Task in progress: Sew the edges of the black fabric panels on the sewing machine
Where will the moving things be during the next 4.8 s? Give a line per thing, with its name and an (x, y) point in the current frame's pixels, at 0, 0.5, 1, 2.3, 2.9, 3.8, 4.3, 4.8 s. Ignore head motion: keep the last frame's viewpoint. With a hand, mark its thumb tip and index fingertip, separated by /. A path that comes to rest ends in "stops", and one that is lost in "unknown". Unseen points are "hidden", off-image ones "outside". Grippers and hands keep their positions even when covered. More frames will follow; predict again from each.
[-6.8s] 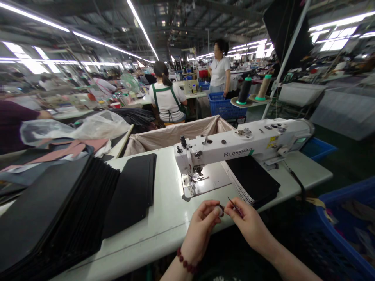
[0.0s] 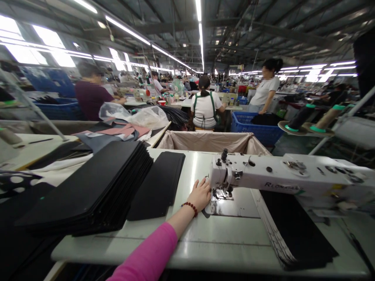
red-handled thread snips: hidden (231, 226) (217, 209) (231, 215) (231, 215) (233, 215) (237, 215) (246, 199)
left hand: (210, 192)/(214, 186) (202, 193)/(205, 190) (200, 193)/(204, 189) (205, 188)/(206, 190) (213, 190)/(211, 190) (198, 183)/(199, 184) (197, 180)/(199, 180) (199, 258)/(204, 237)

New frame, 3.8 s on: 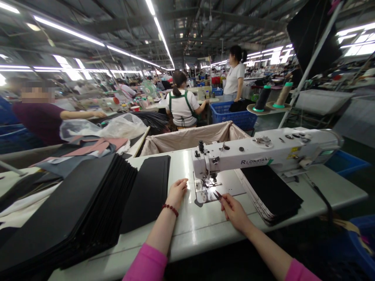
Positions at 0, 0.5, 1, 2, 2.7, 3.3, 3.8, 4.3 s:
red-handled thread snips: (221, 198) (224, 197) (227, 181) (222, 183) (223, 182) (226, 179) (223, 187) (209, 207)
black fabric panel: (147, 191) (147, 191) (147, 191) (148, 190) (180, 236) (195, 243) (197, 239) (197, 234)
left hand: (186, 180)/(187, 180) (184, 177)/(186, 177) (196, 244)/(198, 224) (153, 216)/(156, 201) (207, 280)/(211, 247) (200, 228)/(197, 208) (206, 211)/(204, 197) (206, 203)/(202, 188)
right hand: (222, 200)/(221, 203) (225, 199)/(224, 202) (222, 180)/(217, 188) (215, 180)/(211, 186) (216, 179)/(212, 186) (217, 180)/(215, 185) (217, 187)/(213, 192) (213, 206)/(203, 196)

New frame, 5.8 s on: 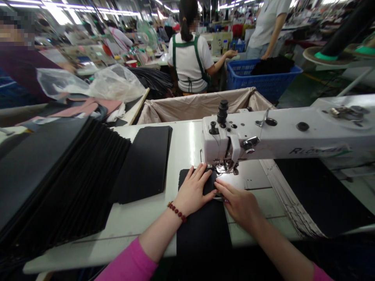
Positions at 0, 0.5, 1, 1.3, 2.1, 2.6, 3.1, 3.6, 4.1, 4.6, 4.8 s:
red-handled thread snips: (220, 198) (242, 174) (243, 167) (243, 166) (221, 198) stops
black fabric panel: (202, 222) (203, 222) (203, 221) (202, 223) (205, 217) (205, 213) (202, 195) (199, 178) (197, 163) (196, 154) (195, 150)
left hand: (217, 191)/(214, 172) (218, 191)/(214, 171) (218, 189)/(214, 171) (218, 191)/(214, 172) (210, 187)/(215, 177) (210, 186)/(214, 176) (210, 186)/(215, 176) (209, 185)/(215, 176) stops
right hand: (228, 198)/(215, 184) (235, 174)/(237, 179) (236, 160)/(237, 167) (236, 160)/(237, 166) (227, 198)/(215, 186) stops

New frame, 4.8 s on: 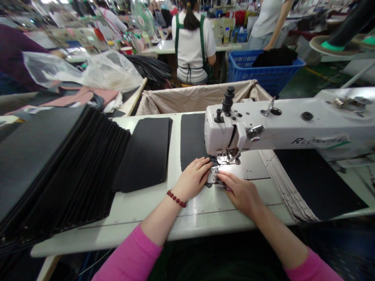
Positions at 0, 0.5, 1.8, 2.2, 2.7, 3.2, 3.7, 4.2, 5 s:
red-handled thread snips: (222, 184) (223, 184) (229, 185) (233, 187) (255, 228) (258, 234) (277, 251) (253, 244) (249, 238)
black fabric panel: (196, 141) (196, 138) (189, 155) (172, 228) (184, 225) (192, 226) (201, 225) (198, 220) (195, 220)
left hand: (209, 172)/(214, 165) (209, 171)/(214, 161) (207, 170)/(203, 161) (187, 249)/(197, 216) (210, 242)/(222, 223) (225, 237)/(238, 227) (249, 240)/(257, 237) (248, 248)/(250, 248) (251, 249)/(249, 249)
right hand: (229, 187)/(217, 175) (229, 187)/(217, 175) (230, 187)/(222, 176) (232, 188)/(223, 179) (259, 235)/(246, 216) (246, 240)/(247, 239) (267, 248)/(264, 256) (255, 251)/(258, 255) (252, 245)/(251, 250)

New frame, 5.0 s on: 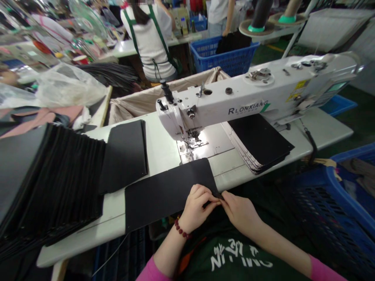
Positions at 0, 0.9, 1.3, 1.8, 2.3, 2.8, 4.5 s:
red-handled thread snips: (220, 197) (225, 192) (239, 172) (232, 168) (213, 154) (203, 140) (270, 170)
black fabric panel: (171, 194) (168, 197) (172, 228) (148, 238) (56, 221) outside outside
left hand: (219, 201)/(218, 202) (129, 230)/(135, 221) (103, 226)/(105, 230) (24, 272)/(44, 261) unknown
right hand: (222, 200)/(223, 204) (219, 192)/(209, 188) (223, 178)/(222, 174) (222, 174)/(219, 174) (201, 159)/(200, 160) (191, 141)/(197, 148) (263, 167)/(260, 152)

